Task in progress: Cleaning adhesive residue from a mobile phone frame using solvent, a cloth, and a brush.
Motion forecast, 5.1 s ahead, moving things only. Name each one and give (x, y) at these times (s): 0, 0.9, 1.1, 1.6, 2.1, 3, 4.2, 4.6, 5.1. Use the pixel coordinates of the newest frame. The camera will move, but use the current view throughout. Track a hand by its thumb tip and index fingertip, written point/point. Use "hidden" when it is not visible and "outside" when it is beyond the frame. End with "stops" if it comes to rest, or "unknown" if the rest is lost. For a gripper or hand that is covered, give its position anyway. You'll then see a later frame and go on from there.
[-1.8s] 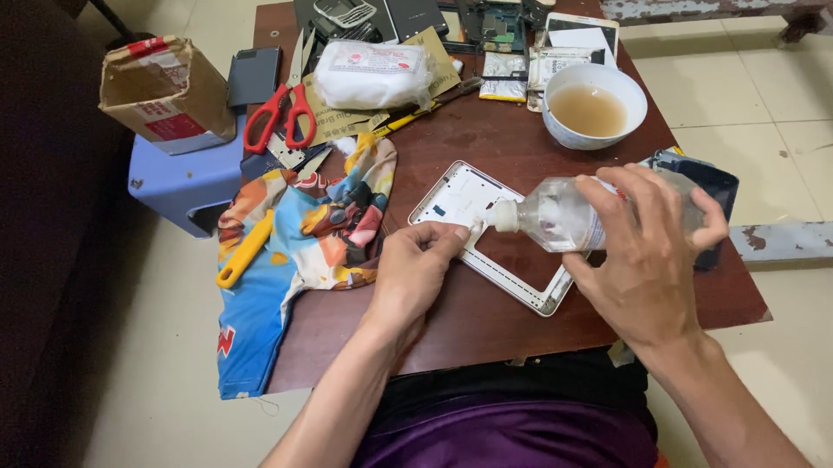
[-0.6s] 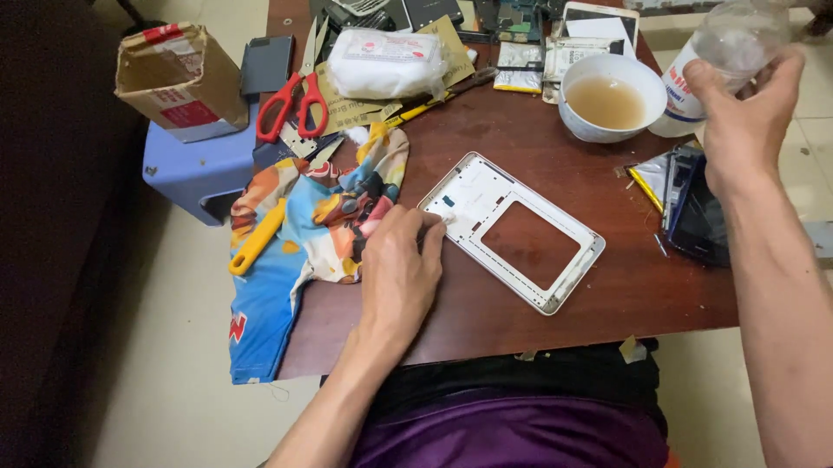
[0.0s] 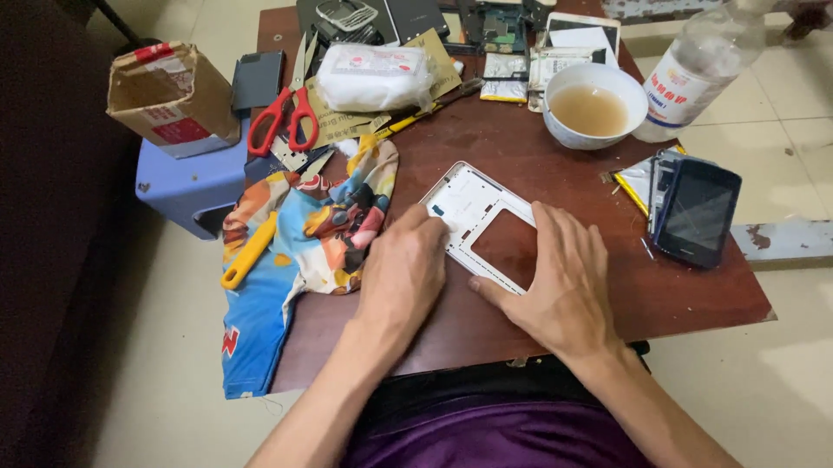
left hand: (443, 239)/(441, 242) (434, 230)/(434, 232) (431, 228)/(431, 227) (442, 234)/(440, 240) (443, 235)/(436, 244) (446, 236)/(444, 228) (447, 234)/(452, 230) (440, 233)/(446, 232) (444, 223)/(451, 227)
right hand: (475, 287)/(534, 204) (473, 291)/(539, 204) (473, 292)/(538, 203) (473, 291)/(539, 205) (474, 290)/(535, 205) (538, 245)/(537, 189) (549, 221)/(518, 211) (550, 223)/(513, 212) (536, 220)/(498, 210)

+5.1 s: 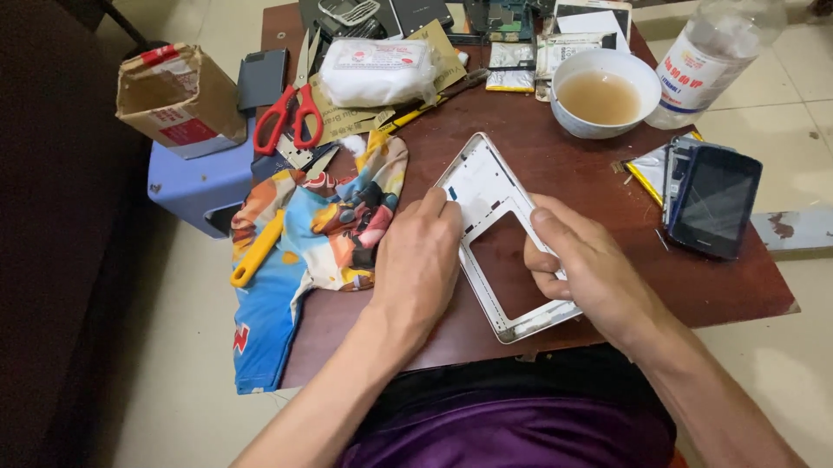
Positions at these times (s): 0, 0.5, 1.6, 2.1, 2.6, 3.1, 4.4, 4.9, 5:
left hand: (445, 218)/(453, 222) (438, 216)/(444, 224) (444, 210)/(449, 211) (442, 214)/(446, 214) (444, 201)/(448, 202) (456, 213)/(457, 213) (451, 222)/(454, 223) (429, 221)/(437, 225) (433, 222)/(442, 228)
right hand: (539, 214)/(500, 204) (524, 212)/(484, 209) (536, 209)/(499, 218) (535, 210)/(500, 221) (539, 209)/(504, 211) (549, 208)/(516, 201) (544, 209)/(516, 216) (537, 215)/(516, 233) (537, 215)/(514, 234)

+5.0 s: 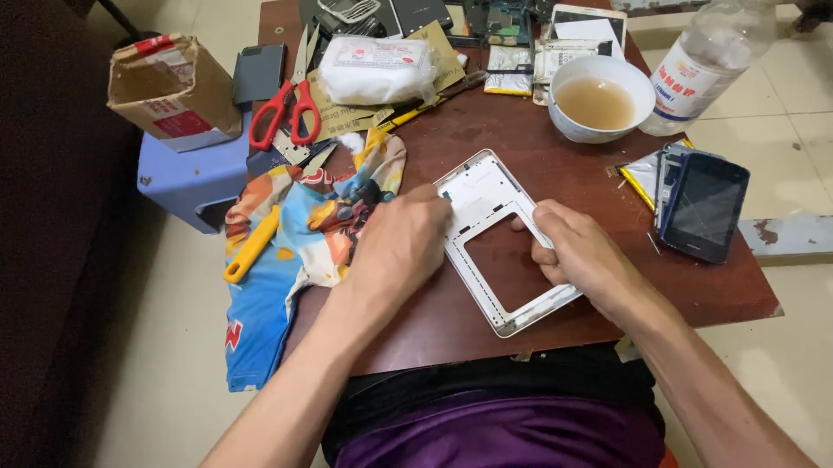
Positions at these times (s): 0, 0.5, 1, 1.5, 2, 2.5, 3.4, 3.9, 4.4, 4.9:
white phone frame: (504, 241) (499, 240) (500, 221) (496, 225) (496, 225) (491, 227) (490, 228) (492, 226) (494, 226) (507, 219)
small white cotton wad: hidden hidden (457, 210) (452, 213) (448, 205) (446, 207) (452, 210) (455, 211) (440, 203) (458, 218)
left hand: (435, 220)/(443, 226) (434, 218)/(439, 226) (446, 214)/(453, 217) (445, 215)/(450, 216) (440, 210)/(445, 208) (439, 208)/(442, 213) (432, 208)/(436, 211) (444, 213)/(448, 217) (433, 206)/(435, 210) (453, 220)/(454, 223)
right hand: (538, 215)/(515, 234) (534, 216)/(511, 235) (537, 205)/(496, 188) (536, 208)/(498, 191) (534, 210)/(492, 198) (528, 217)/(489, 206) (526, 217)/(488, 226) (532, 214)/(493, 214) (536, 211)/(498, 212) (551, 196)/(539, 238)

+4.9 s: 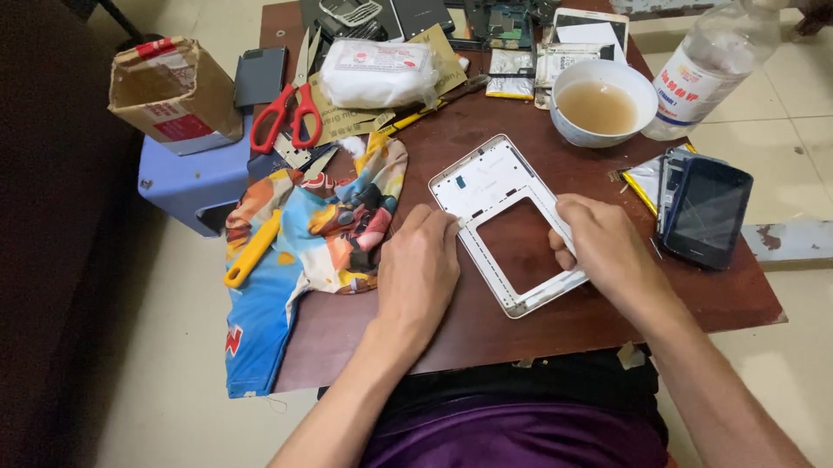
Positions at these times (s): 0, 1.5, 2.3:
small white cotton wad: (459, 224) (453, 200) (452, 210)
left hand: (454, 226)/(455, 229) (447, 205)/(444, 208) (441, 215)/(442, 216)
right hand: (553, 202)/(541, 243) (483, 287)/(508, 199) (501, 295)/(510, 201)

